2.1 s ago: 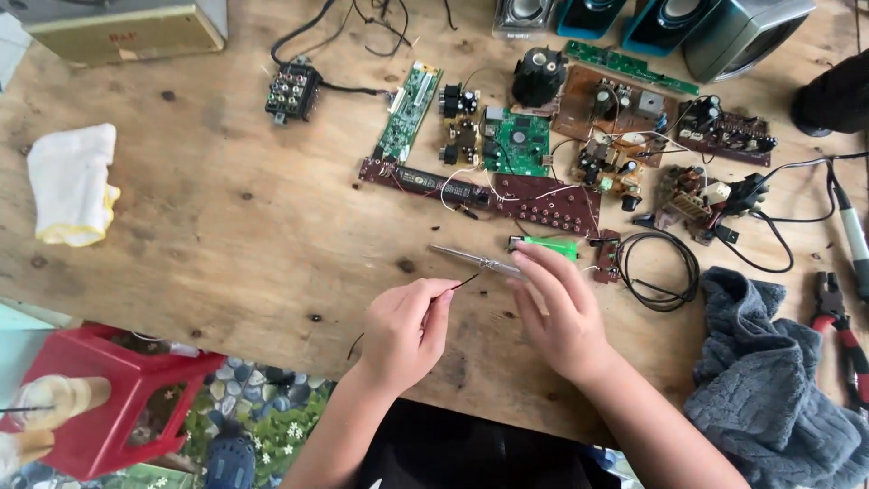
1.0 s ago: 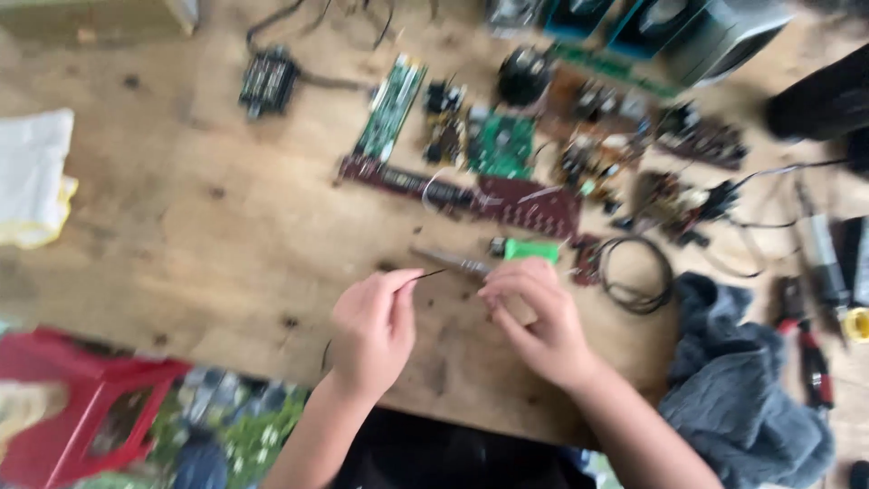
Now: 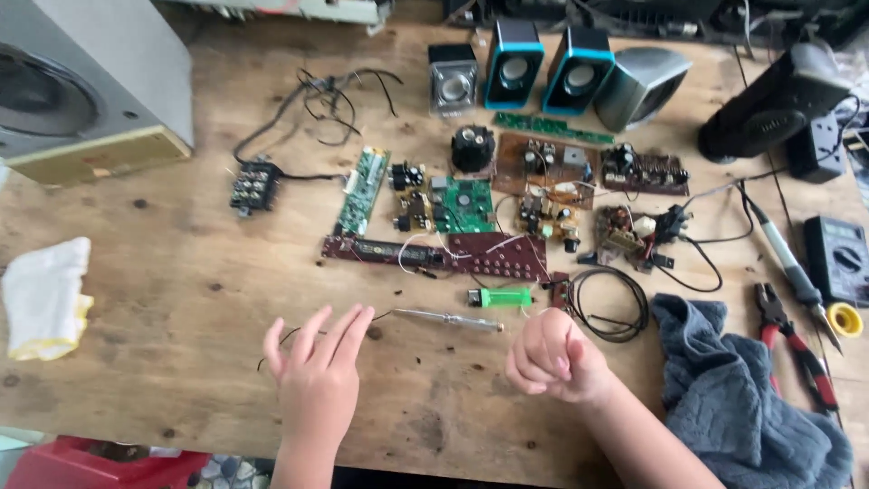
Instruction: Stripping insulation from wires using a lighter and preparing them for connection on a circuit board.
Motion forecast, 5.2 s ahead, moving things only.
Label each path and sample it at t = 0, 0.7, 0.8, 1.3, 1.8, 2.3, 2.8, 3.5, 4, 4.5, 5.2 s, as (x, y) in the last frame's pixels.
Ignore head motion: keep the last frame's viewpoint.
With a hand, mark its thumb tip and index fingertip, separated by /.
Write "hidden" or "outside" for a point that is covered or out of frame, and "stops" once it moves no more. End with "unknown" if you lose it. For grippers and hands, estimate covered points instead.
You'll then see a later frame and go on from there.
thin black wire: (323, 330) (316, 329) (313, 331) (312, 331) (317, 334) (313, 330) (316, 334) (370, 349) (357, 351) (361, 359) (365, 368)
clear tester screwdriver: (449, 319) (449, 319) (449, 319) (454, 325) (463, 312) (470, 319) (458, 323) stops
left hand: (335, 339)/(369, 312) (337, 350)/(358, 335) (336, 352)/(358, 339) (336, 355)/(358, 343) (337, 351)/(363, 338) (344, 341)/(356, 329) (361, 341)/(365, 342) (396, 357)/(409, 362) (427, 380)/(426, 363) (421, 381)/(420, 384) (425, 393)/(420, 400)
right hand: (581, 345)/(567, 373) (485, 329)/(481, 330) (471, 332)/(469, 323) (461, 338)/(463, 315) (502, 317)/(491, 302) (485, 314)/(488, 310) (467, 326)/(467, 314) (443, 366)/(440, 361) (439, 378)/(438, 373) (437, 385)/(438, 380) (440, 398)/(438, 396)

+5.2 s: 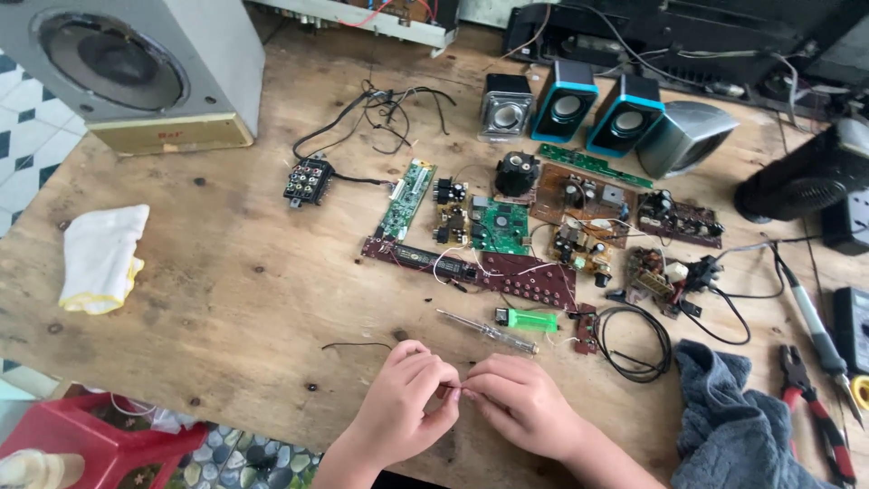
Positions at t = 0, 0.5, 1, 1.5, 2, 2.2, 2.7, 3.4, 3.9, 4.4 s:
thin black wire: (402, 355) (413, 366) (404, 394) (399, 392) (397, 392) (404, 389) (411, 384) stops
left hand: (455, 386)/(450, 392) (459, 395)/(455, 402) (465, 395)/(469, 392) (464, 397)/(462, 395) (459, 400)/(452, 401) (455, 398)/(449, 401) (447, 393)/(444, 392) (440, 393)/(434, 393) stops
right hand: (470, 393)/(467, 392) (478, 402)/(479, 402) (485, 398)/(485, 396) (478, 402)/(477, 399) (478, 407)/(476, 404) (483, 408)/(479, 404) (484, 400)/(479, 398) stops

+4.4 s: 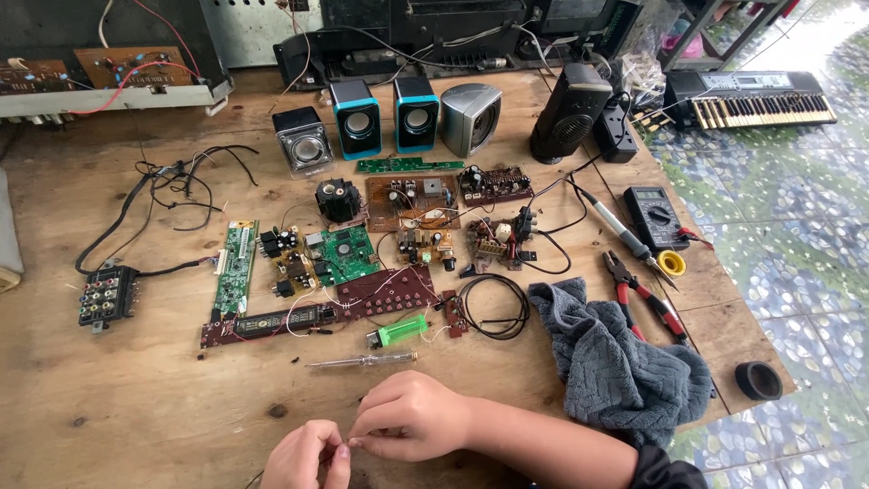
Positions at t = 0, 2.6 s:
left hand: (341, 445)/(337, 449) outside/(339, 485)
right hand: (356, 444)/(359, 440) (350, 415)/(357, 416)

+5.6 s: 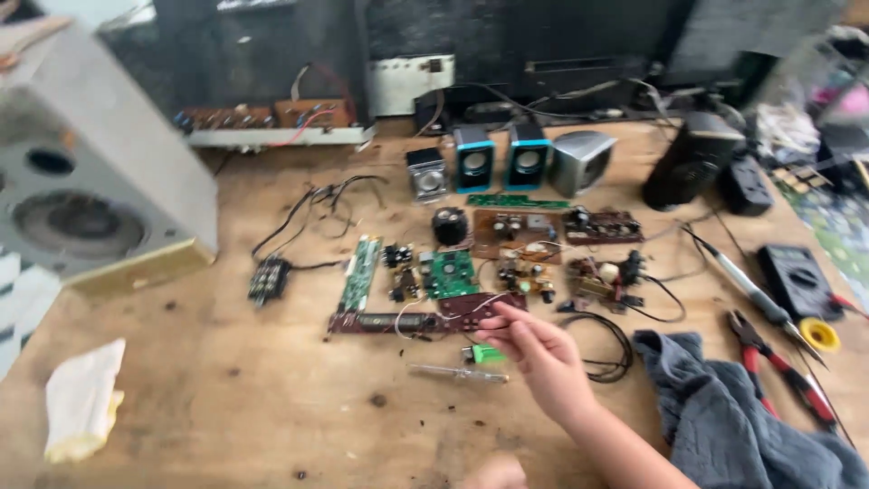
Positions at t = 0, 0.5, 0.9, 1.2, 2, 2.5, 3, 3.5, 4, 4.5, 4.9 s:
right hand: (516, 329)/(497, 309) (528, 325)/(505, 320) (506, 342)/(501, 341) (510, 342)/(506, 341) (518, 333)/(514, 337) (511, 334)/(513, 328) (506, 341)/(504, 333) (505, 341)/(505, 340) (502, 345)/(501, 345) (487, 354)/(487, 356) (487, 356)/(490, 354)

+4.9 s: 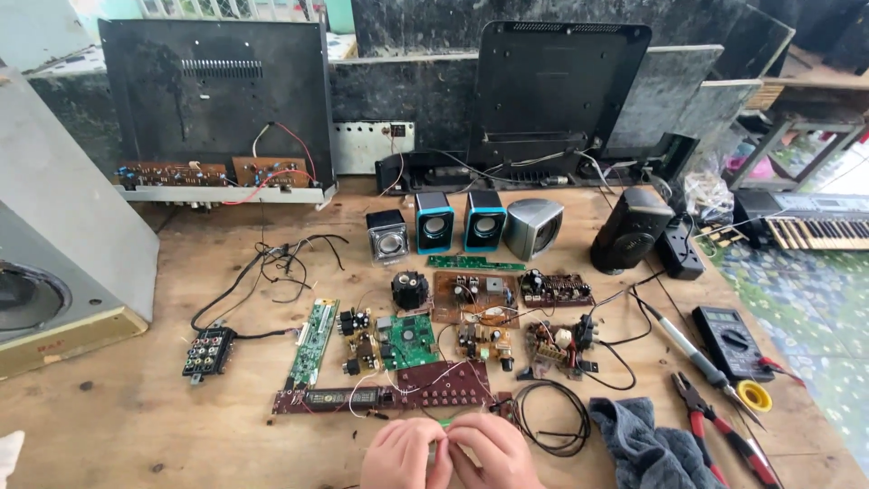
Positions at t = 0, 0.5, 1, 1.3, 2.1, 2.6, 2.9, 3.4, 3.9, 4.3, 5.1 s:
right hand: (447, 441)/(450, 437) (441, 439)/(446, 443) (449, 433)/(451, 438) (447, 439)/(443, 424) (448, 439)/(451, 438) (450, 437)/(454, 438) (451, 439)/(454, 440) (451, 434)/(454, 437) (451, 433)/(454, 434) (459, 428)/(456, 426) (464, 415)/(460, 429)

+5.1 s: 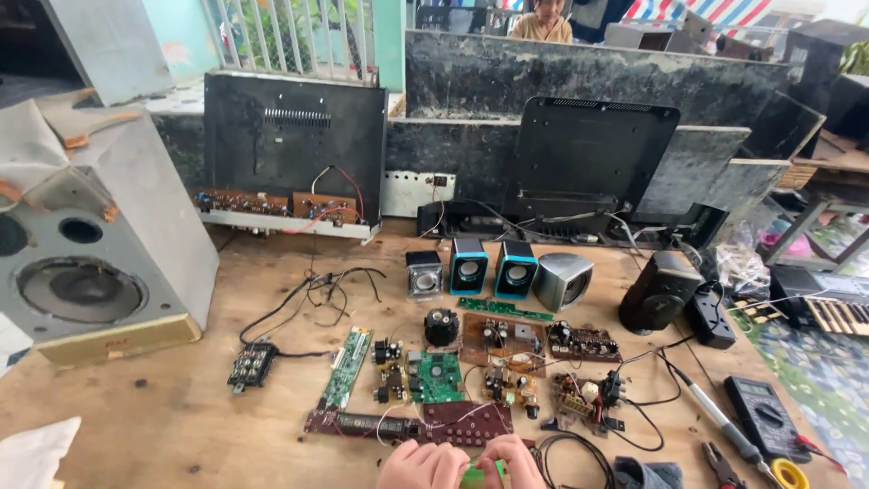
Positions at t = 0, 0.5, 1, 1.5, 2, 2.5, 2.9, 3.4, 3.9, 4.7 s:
thin black wire: hidden hidden (408, 477) (460, 459) (477, 465) (473, 457) (564, 387) (480, 388) (436, 424) (477, 415)
left hand: (462, 455)/(455, 474) (456, 461)/(451, 479) (447, 454)/(449, 455) (457, 465)/(458, 470) (468, 464)/(468, 462) (463, 459)/(464, 460) (423, 423)/(431, 411) (415, 417)/(425, 409) (422, 438)/(426, 423) (425, 439)/(427, 428)
right hand: (487, 451)/(483, 466) (490, 463)/(486, 467) (475, 474)/(476, 446) (479, 480)/(473, 456) (495, 467)/(486, 464) (491, 458)/(480, 454) (592, 379)/(577, 376) (492, 393)/(478, 382) (450, 440)/(457, 436) (508, 418)/(509, 419)

